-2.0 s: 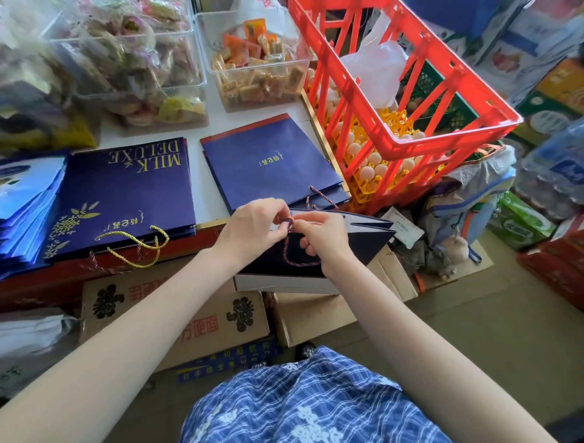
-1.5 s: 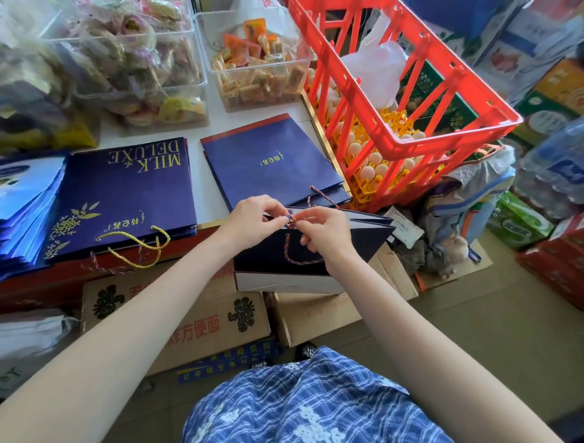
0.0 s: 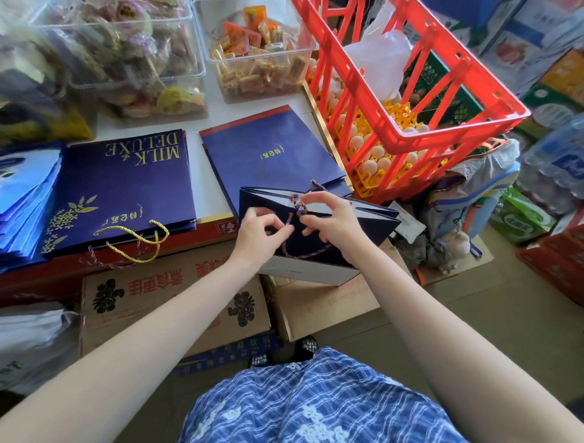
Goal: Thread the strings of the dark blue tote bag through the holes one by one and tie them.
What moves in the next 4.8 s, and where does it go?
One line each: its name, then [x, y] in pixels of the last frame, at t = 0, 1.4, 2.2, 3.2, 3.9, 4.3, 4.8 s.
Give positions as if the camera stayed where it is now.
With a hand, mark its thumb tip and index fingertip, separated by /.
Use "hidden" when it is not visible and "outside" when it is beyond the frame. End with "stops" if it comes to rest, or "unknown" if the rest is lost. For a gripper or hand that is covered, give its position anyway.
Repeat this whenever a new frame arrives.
left hand: [292, 227]/[286, 236] [284, 209]/[272, 214] [326, 241]/[318, 198] [355, 213]/[355, 229] [336, 216]/[338, 213] [345, 217]/[343, 216] [341, 209]/[337, 202]
right hand: [301, 218]/[299, 203] [309, 217]/[306, 218] [344, 240]/[336, 245] [360, 199]/[352, 198] [351, 215]/[345, 215] [350, 216]/[344, 209] [352, 215]/[356, 201]

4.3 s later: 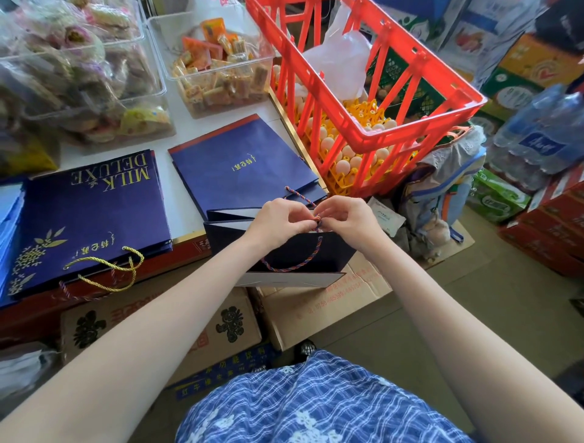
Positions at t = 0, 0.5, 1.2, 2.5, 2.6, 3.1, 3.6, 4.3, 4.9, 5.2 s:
dark blue paper tote bag with striped cord handles: [285, 250] [289, 248] [279, 239] [285, 246] [283, 246] [287, 255] [289, 256] [296, 247] stops
left hand: [315, 222]/[314, 221] [311, 215]/[307, 208] [315, 255]/[310, 256] [301, 228]/[301, 242] [286, 235]/[286, 231] [259, 175]/[259, 209] [279, 227]/[272, 214] [263, 199]/[259, 202] [263, 197]/[260, 203] [257, 226]/[256, 207]
right hand: [321, 221]/[314, 214] [322, 219]/[325, 205] [329, 221]/[328, 204] [330, 224]/[324, 224] [326, 226]/[327, 224] [294, 237]/[302, 218] [332, 179]/[327, 184] [341, 186]/[334, 192] [336, 166]/[338, 173] [338, 213]/[338, 212]

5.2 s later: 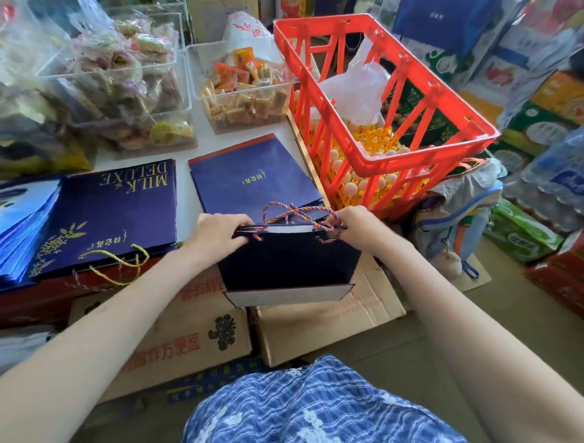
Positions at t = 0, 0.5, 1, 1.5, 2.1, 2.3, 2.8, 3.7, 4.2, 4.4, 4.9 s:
dark blue paper tote bag with striped cord handles: [290, 261] [159, 124] [149, 225] [113, 212] [107, 209] stops
dark blue paper tote bag with striped cord handles: [253, 178] [253, 178] [253, 178] [253, 178] [253, 178] [253, 178] [252, 181] [220, 203] [194, 212] [222, 270] [257, 254]
left hand: [250, 237]/[252, 219] [53, 120]/[46, 103] [113, 270]/[78, 253] [75, 266]/[32, 244] [71, 256]/[75, 233] [134, 252]/[148, 234] [236, 228]/[232, 216] [175, 200]/[174, 201] [142, 114]/[144, 127] [204, 184]/[209, 193] [251, 212]/[250, 220]
right hand: [330, 232]/[331, 231] [186, 75]/[186, 66] [169, 260]/[211, 227] [136, 258]/[176, 224] [135, 242]/[170, 218] [192, 234]/[215, 210] [297, 211]/[301, 201] [296, 159]/[293, 158] [269, 112]/[268, 114] [290, 132]/[290, 134] [349, 152]/[341, 148]

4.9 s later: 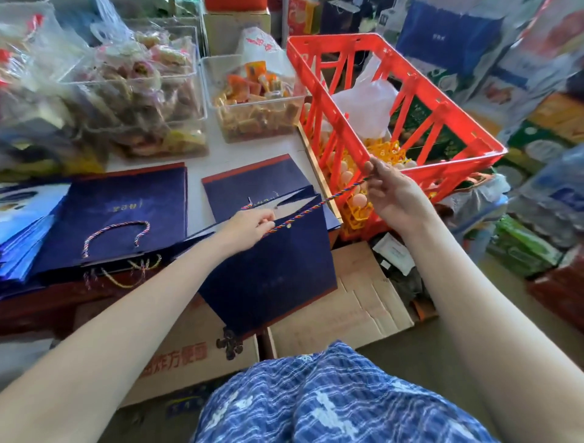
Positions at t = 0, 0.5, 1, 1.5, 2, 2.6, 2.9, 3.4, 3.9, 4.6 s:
dark blue paper tote bag with striped cord handles: [272, 263] [275, 281] [287, 280] [284, 279] [293, 281] [285, 284] [287, 285] [297, 285] [302, 286] [297, 281]
left hand: [270, 221]/[269, 228] [281, 233]/[280, 238] [287, 224]/[284, 231] [291, 240]/[303, 241] [297, 235]/[300, 240] [312, 232]/[315, 245] [313, 244]/[311, 248] [312, 238]/[307, 235] [318, 234]/[314, 223] [310, 240]/[307, 233]
right hand: [371, 166]/[365, 161] [310, 238]/[311, 240] [313, 231]/[316, 234] [308, 239]/[314, 243] [306, 235]/[307, 232] [308, 228]/[309, 224] [311, 248]/[310, 241] [317, 239]/[319, 233] [323, 229]/[316, 230] [319, 237]/[311, 235]

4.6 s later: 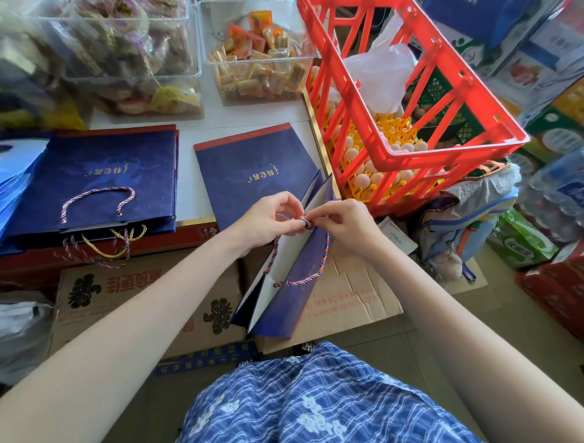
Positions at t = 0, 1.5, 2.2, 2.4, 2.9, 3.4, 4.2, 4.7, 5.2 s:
dark blue paper tote bag with striped cord handles: [287, 265] [280, 275] [276, 280] [279, 284] [282, 283] [282, 275] [299, 291] [271, 306] [280, 302]
left hand: [304, 224]/[302, 217] [303, 249]/[299, 253] [304, 247]/[297, 251] [307, 249]/[299, 252] [303, 244]/[295, 237] [301, 239]/[304, 232] [287, 245]/[288, 256] [283, 246]/[281, 253] [290, 242]/[289, 248]
right hand: [315, 221]/[306, 218] [316, 228]/[320, 219] [308, 223]/[305, 221] [308, 223]/[308, 223] [316, 211]/[316, 202] [289, 219]/[299, 208] [308, 243]/[293, 230] [284, 258]/[275, 252] [291, 232]/[295, 230]

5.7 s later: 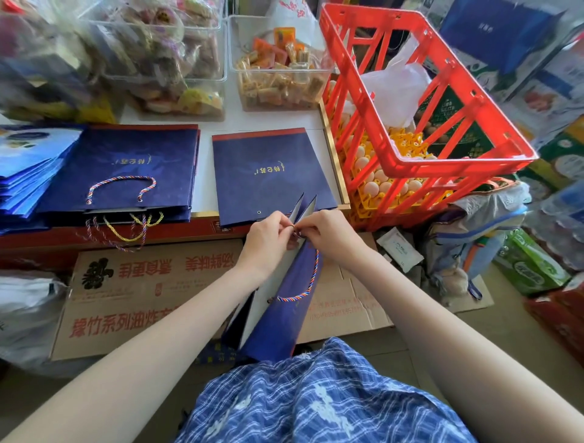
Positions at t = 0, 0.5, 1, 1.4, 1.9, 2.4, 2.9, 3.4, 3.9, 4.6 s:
dark blue paper tote bag with striped cord handles: [278, 288] [272, 290] [271, 291] [273, 291] [269, 285] [266, 281] [281, 262] [292, 262] [297, 264] [311, 278]
left hand: [287, 227]/[290, 231] [292, 232]/[291, 231] [294, 233]/[297, 226] [291, 238]/[295, 234] [275, 233]/[281, 232] [291, 249]/[290, 234] [318, 275]/[309, 266] [316, 267]/[317, 275] [306, 239]/[318, 259] [338, 271]/[335, 278]
right hand: [307, 229]/[298, 235] [292, 244]/[295, 224] [291, 239]/[297, 220] [301, 248]/[304, 246] [299, 241]/[301, 247] [305, 231]/[300, 228] [317, 226]/[318, 222] [318, 270]/[322, 264] [324, 268]/[325, 264] [339, 256]/[344, 257]

